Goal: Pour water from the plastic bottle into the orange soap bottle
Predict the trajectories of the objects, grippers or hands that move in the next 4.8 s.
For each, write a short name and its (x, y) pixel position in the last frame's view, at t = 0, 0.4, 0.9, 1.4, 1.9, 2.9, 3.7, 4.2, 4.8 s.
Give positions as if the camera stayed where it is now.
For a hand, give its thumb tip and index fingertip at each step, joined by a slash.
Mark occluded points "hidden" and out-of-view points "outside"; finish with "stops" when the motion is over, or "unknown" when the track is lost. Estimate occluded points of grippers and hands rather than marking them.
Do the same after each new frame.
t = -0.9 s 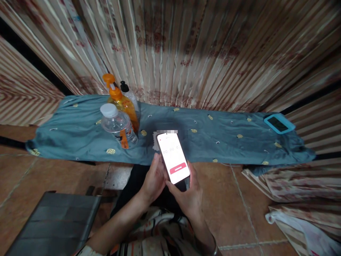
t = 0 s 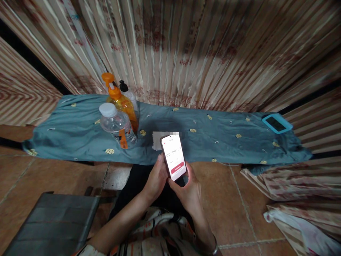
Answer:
smartphone: (174, 156) (199, 154) (236, 145) (258, 140) stops
clear plastic water bottle: (118, 126) (118, 126) (118, 126) (118, 126) (118, 126) (118, 129) (119, 129) (121, 128) (130, 132)
left hand: (161, 153)/(175, 150) (178, 159)/(179, 148) (141, 180)/(139, 166) (133, 185)/(127, 174) (132, 181)/(126, 172) (132, 136)/(118, 127) (131, 136)/(119, 127) (133, 136)/(120, 127) (140, 139)/(130, 126)
right hand: (171, 178)/(184, 162) (194, 171)/(193, 165) unknown

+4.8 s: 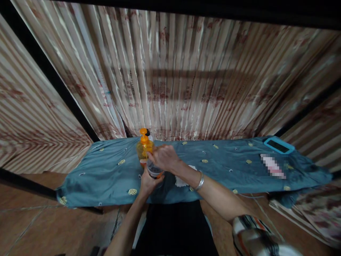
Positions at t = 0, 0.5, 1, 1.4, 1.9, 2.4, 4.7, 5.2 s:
white bottle cap: hidden hidden hidden (156, 155) (156, 156) (157, 156) (210, 177) (210, 177)
left hand: (162, 175)/(153, 163) (161, 175)/(152, 167) (163, 177)/(155, 166) stops
right hand: (148, 152)/(155, 156) (141, 155)/(150, 156) (145, 160)/(154, 156) (148, 161)/(155, 155) (152, 161)/(155, 160) (154, 161)/(151, 156) (194, 169)/(193, 166) (183, 175)/(185, 166)

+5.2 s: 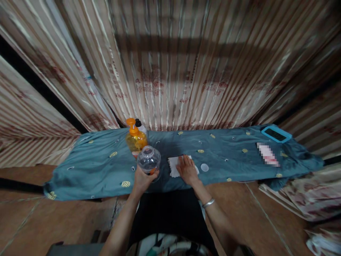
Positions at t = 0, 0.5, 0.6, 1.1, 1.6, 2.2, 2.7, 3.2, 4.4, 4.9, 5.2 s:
clear plastic water bottle: (149, 161) (149, 162) (149, 162) (146, 160) (138, 157) stops
orange soap bottle: (136, 141) (136, 141) (135, 144) (153, 140) (158, 158) (164, 165) stops
orange pump head with tube: (133, 128) (133, 128) (133, 129) (154, 123) (158, 134) (165, 152) (164, 151) stops
left hand: (157, 170)/(149, 161) (157, 171)/(146, 157) (157, 171)/(147, 157) (155, 168)/(145, 158) (148, 163)/(135, 154) (175, 183)/(153, 159) (173, 171)/(156, 153) stops
right hand: (177, 166)/(179, 157) (134, 140)/(136, 126) (130, 140)/(131, 128) (149, 131)/(154, 128) (154, 143)/(158, 139) (157, 161)/(164, 153) (159, 163)/(159, 149) (157, 161)/(165, 144) (162, 158)/(161, 148) (160, 160)/(160, 146) (158, 158)/(160, 147)

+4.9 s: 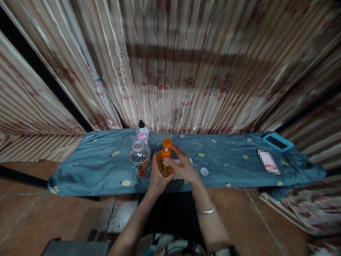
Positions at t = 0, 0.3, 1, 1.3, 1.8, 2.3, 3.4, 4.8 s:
orange soap bottle: (165, 164) (165, 163) (166, 163) (166, 164) (166, 163) (164, 163) (188, 159) (187, 156)
orange pump head with tube: (166, 150) (166, 150) (189, 113) (200, 112) (304, 108) (228, 156) (221, 157) (221, 157)
right hand: (162, 159)/(163, 146) (161, 157)/(163, 148) (181, 123)/(183, 115) (194, 119)/(194, 114) (305, 107)/(290, 112) (226, 158)/(230, 159) (182, 178)/(186, 161) (185, 184)/(194, 171)

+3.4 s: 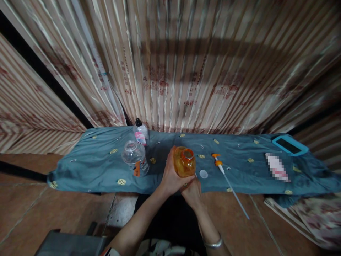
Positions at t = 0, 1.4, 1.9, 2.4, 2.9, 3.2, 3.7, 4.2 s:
clear plastic water bottle: (135, 157) hidden (168, 197) (205, 205) (216, 190) (212, 186) (212, 188) (215, 191)
right hand: (178, 181)/(184, 163) (181, 187)/(192, 173) (195, 215)/(183, 197) (221, 228)/(209, 217) (233, 218)/(216, 201) (229, 213)/(216, 201) (228, 212)/(216, 203) (232, 217)/(220, 206)

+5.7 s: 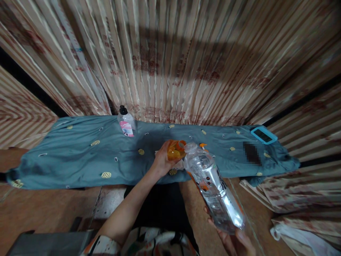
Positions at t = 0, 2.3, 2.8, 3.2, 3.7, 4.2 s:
clear plastic water bottle: (213, 188) (220, 192) stops
right hand: (234, 224)/(226, 201) (240, 233)/(232, 200) (242, 232)/(233, 200) (241, 231)/(235, 202) (241, 230)/(235, 202) (240, 234)/(233, 201)

